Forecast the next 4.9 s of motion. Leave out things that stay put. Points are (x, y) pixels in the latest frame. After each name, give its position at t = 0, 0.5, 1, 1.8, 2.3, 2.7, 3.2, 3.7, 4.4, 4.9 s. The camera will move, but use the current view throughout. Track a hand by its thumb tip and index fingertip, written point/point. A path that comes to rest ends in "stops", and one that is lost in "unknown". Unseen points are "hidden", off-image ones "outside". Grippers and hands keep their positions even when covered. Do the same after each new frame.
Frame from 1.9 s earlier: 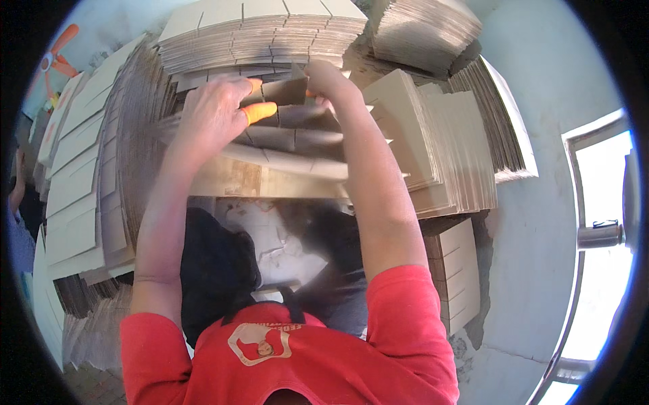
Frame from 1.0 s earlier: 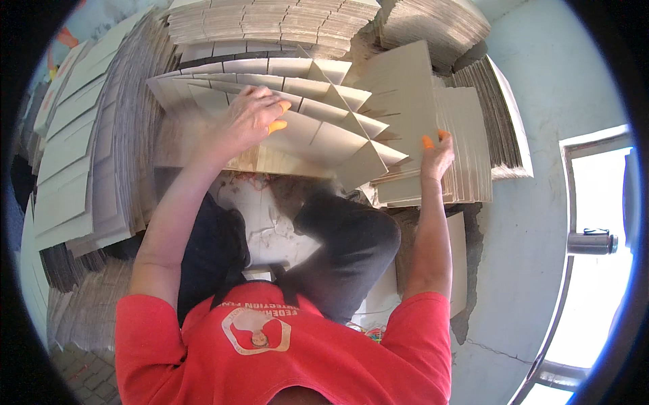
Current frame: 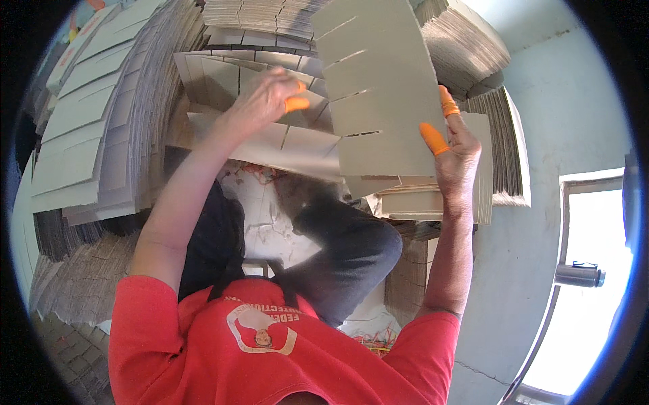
cardboard divider grid: (266, 109) (258, 108) (265, 111) (263, 108) (261, 105) (260, 104) (265, 106) (265, 105) (280, 99) (297, 104)
short slotted cardboard sheet: (377, 91) (360, 85) (358, 84) (337, 97) (334, 93) (330, 98) (328, 90) (330, 88) (329, 112) (331, 118)
short slotted cardboard sheet: hidden hidden hidden (406, 101) (406, 101) (406, 101) (406, 101) (406, 101) (406, 101) (417, 125)
left hand: (303, 102)/(303, 93) (274, 101)/(274, 100) (280, 67)/(279, 66) (296, 115)/(289, 104) (283, 124)/(286, 125) (283, 127)/(286, 128) (284, 56)/(283, 46) (265, 52)/(265, 49) (287, 137)/(292, 111) (246, 130)/(250, 116)
right hand: (419, 128)/(441, 90) (408, 134)/(420, 94) (410, 132)/(423, 90) (368, 137)/(362, 95) (375, 118)/(363, 86) (369, 143)/(362, 92) (373, 127)/(352, 76) (381, 142)/(360, 90) (367, 136)/(360, 118) (429, 152)/(443, 145)

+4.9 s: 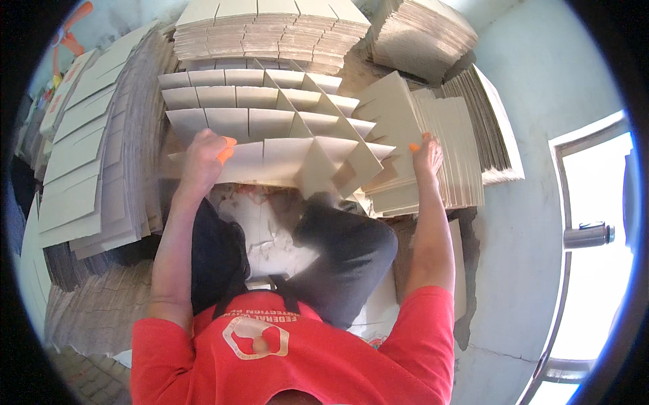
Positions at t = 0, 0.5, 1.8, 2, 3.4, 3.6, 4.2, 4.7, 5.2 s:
cardboard divider grid: (272, 122) (255, 128) (209, 123) (209, 120) (271, 127) (263, 128) (198, 141) (183, 140) (184, 137)
short slotted cardboard sheet: (302, 130) (302, 132) (344, 174) (339, 179) (309, 138) (303, 135) (349, 177) (308, 180) (310, 179)
short slotted cardboard sheet: (390, 122) (416, 99) (231, 90) (205, 106) (253, 135) (247, 134) (257, 197) (213, 201) (215, 200)
short slotted cardboard sheet: hidden (372, 111) (372, 111) (372, 111) (400, 118) (424, 96) (211, 94) (195, 101) (189, 105)
left hand: (229, 154)/(231, 140) (230, 148)/(225, 120) (238, 145)/(242, 141) (237, 141)/(244, 137) (216, 153)/(214, 138) (217, 159)/(217, 148) (208, 158)/(206, 151) stops
right hand: (412, 146)/(425, 136) (443, 126)/(449, 126) (330, 96)/(323, 62) (298, 113)/(294, 96) (424, 145)/(438, 139) (441, 136)/(452, 130) (310, 88)/(298, 38) (267, 94)/(260, 55) (264, 100)/(255, 62)

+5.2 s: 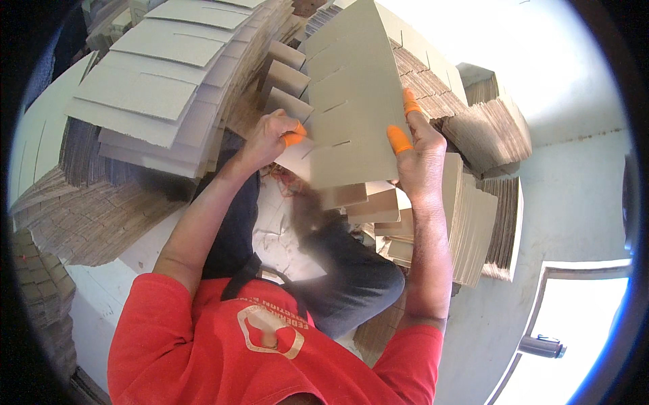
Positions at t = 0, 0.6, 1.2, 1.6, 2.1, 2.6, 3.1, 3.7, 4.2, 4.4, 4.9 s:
cardboard divider grid: (296, 109) (327, 131) (344, 135) (355, 146) (399, 165) outside (170, 25) (198, 32) (182, 37) (193, 39) (221, 25)
short slotted cardboard sheet: (373, 208) (377, 176) (380, 143) hidden hidden hidden hidden hidden hidden hidden hidden
short slotted cardboard sheet: (343, 196) (343, 192) (346, 112) hidden hidden hidden hidden hidden hidden hidden hidden
short slotted cardboard sheet: (355, 99) (329, 103) (312, 118) hidden hidden hidden hidden hidden hidden hidden hidden
short slotted cardboard sheet: (439, 194) (439, 194) (439, 194) (439, 194) (439, 194) (439, 194) (430, 200) (480, 151) (445, 137) (446, 144) (452, 116)
left hand: (297, 138)/(299, 133) (301, 139)/(302, 133) (294, 138)/(301, 125) (328, 139)/(359, 115) (364, 124)/(381, 127) outside (255, 1)/outside (411, 85)/(403, 55) (182, 4)/outside (197, 6)/outside (408, 82)/(405, 79)
right hand: (394, 133)/(405, 98) (349, 132)/(353, 97) (315, 147)/(324, 127) (373, 175)/(390, 161) (397, 209)/(415, 178) (434, 216)/(459, 210) (440, 223)/(450, 217) (469, 204)/(477, 196) (433, 191)/(438, 187) (437, 195)/(440, 191) (445, 161)/(439, 150)

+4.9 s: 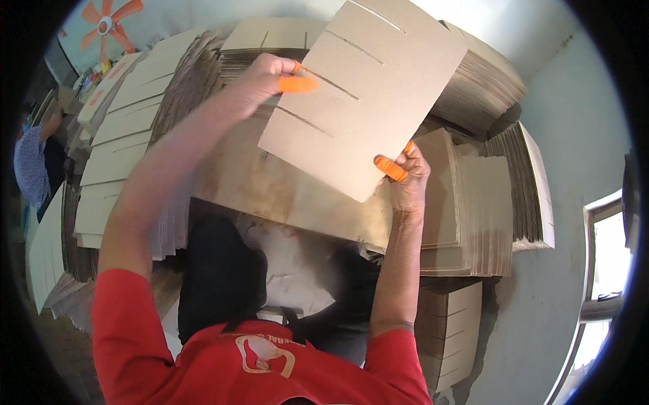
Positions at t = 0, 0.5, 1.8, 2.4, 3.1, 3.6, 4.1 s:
short slotted cardboard sheet: (363, 96) (455, 133) (468, 130) (453, 127) (440, 115) (452, 121) (454, 118)
long slotted cardboard strip: (279, 33) (316, 41) (318, 66) (324, 146) (325, 156) (338, 157) (335, 175)
long slotted cardboard strip: hidden hidden hidden (334, 45) (312, 42) (317, 63) (325, 91)
left hand: (309, 85)/(313, 82) (356, 52)/(356, 40) (352, 94)/(357, 88) (381, 185)/(390, 154) (337, 39)/(351, 34) (350, 79)/(356, 72) (357, 129)/(363, 121)
right hand: (399, 149)/(392, 138) (454, 188)/(446, 173) (444, 177)/(440, 169) (426, 183)/(424, 165) (415, 174)/(412, 156) (417, 171)/(417, 162) (420, 170)/(415, 161)

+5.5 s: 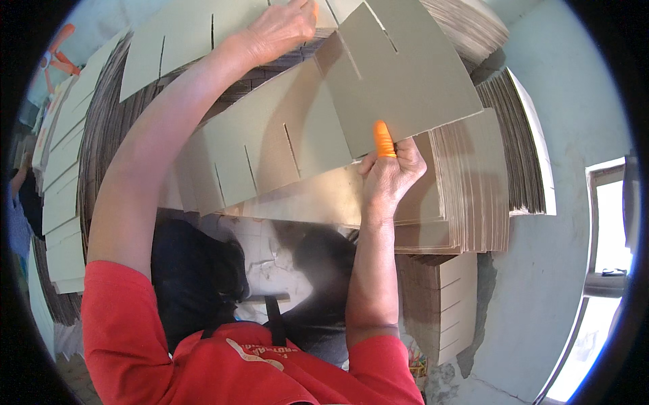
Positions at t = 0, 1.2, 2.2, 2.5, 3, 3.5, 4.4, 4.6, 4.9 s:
short slotted cardboard sheet: (398, 76) (400, 82) (396, 75) (384, 70) (374, 76) (376, 79) (380, 79) (383, 72) (382, 74)
long slotted cardboard strip: hidden (282, 199) (288, 186) (282, 198) stops
long slotted cardboard strip: (269, 142) hidden (276, 137) (276, 188) hidden hidden hidden hidden hidden
long slotted cardboard strip: (228, 25) (269, 117) (282, 111) (277, 133) (274, 141) (278, 146) stops
long slotted cardboard strip: hidden (249, 9) (249, 9) (249, 9) (249, 9) (251, 8) (242, 6) (232, 15) (237, 33)
left hand: (291, 26)/(301, 17) (339, 153)/(337, 128) (314, 41)/(316, 27) (317, 60)/(321, 54) (330, 51)/(326, 12) (287, 15)/(289, 10) outside (289, 11)/outside (297, 42)/(309, 32)
right hand: (386, 151)/(376, 134) (381, 138)/(384, 140) (380, 142)/(390, 152) (370, 136)/(382, 147) (366, 142)/(371, 133) (370, 139)/(377, 140) (371, 135)/(379, 139) (370, 137)/(377, 136) (369, 137)/(377, 129)

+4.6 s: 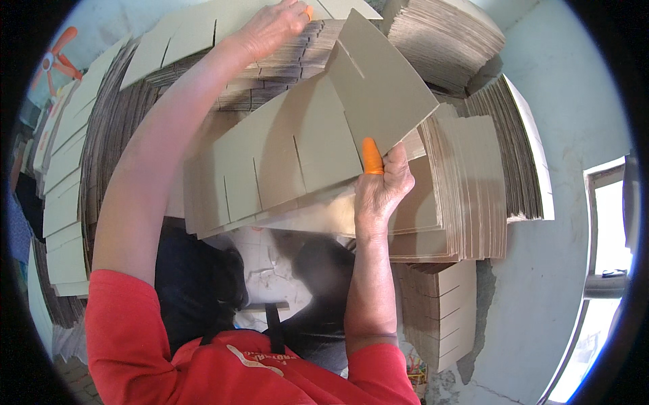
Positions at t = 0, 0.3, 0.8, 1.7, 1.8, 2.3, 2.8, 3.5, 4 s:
short slotted cardboard sheet: (380, 83) (379, 85) (374, 82) (347, 102) (338, 102) (323, 136) (345, 164) (338, 162) (345, 165)
long slotted cardboard strip: (284, 210) (284, 210) (285, 214) (283, 233) (279, 237) (265, 202) (267, 207) (277, 217) (275, 215)
long slotted cardboard strip: hidden hidden hidden (276, 211) (270, 215) (250, 153) (254, 165) (279, 163) (271, 173)
long slotted cardboard strip: (276, 154) (276, 157) (274, 170) (269, 192) (262, 196) (243, 128) (244, 142) (268, 133) (265, 138)
long slotted cardboard strip: (233, 25) (239, 44) (240, 78) (232, 128) (216, 148) (225, 115) (219, 130) (248, 116) (251, 113)
left hand: (289, 22)/(307, 10) (297, 53)/(309, 43) (302, 91)/(323, 76) (306, 143)/(328, 126) (315, 158)/(330, 131) outside (221, 198)/(216, 164) (215, 155)/(213, 144) (215, 170)/(217, 146)
right hand: (368, 147)/(375, 146) (367, 148)/(374, 140) (370, 147)/(416, 110) (367, 156)/(377, 107) (354, 158)/(368, 102) (336, 118)/(335, 95) (374, 212)/(389, 184) (368, 215)/(376, 199) (413, 195)/(436, 184)

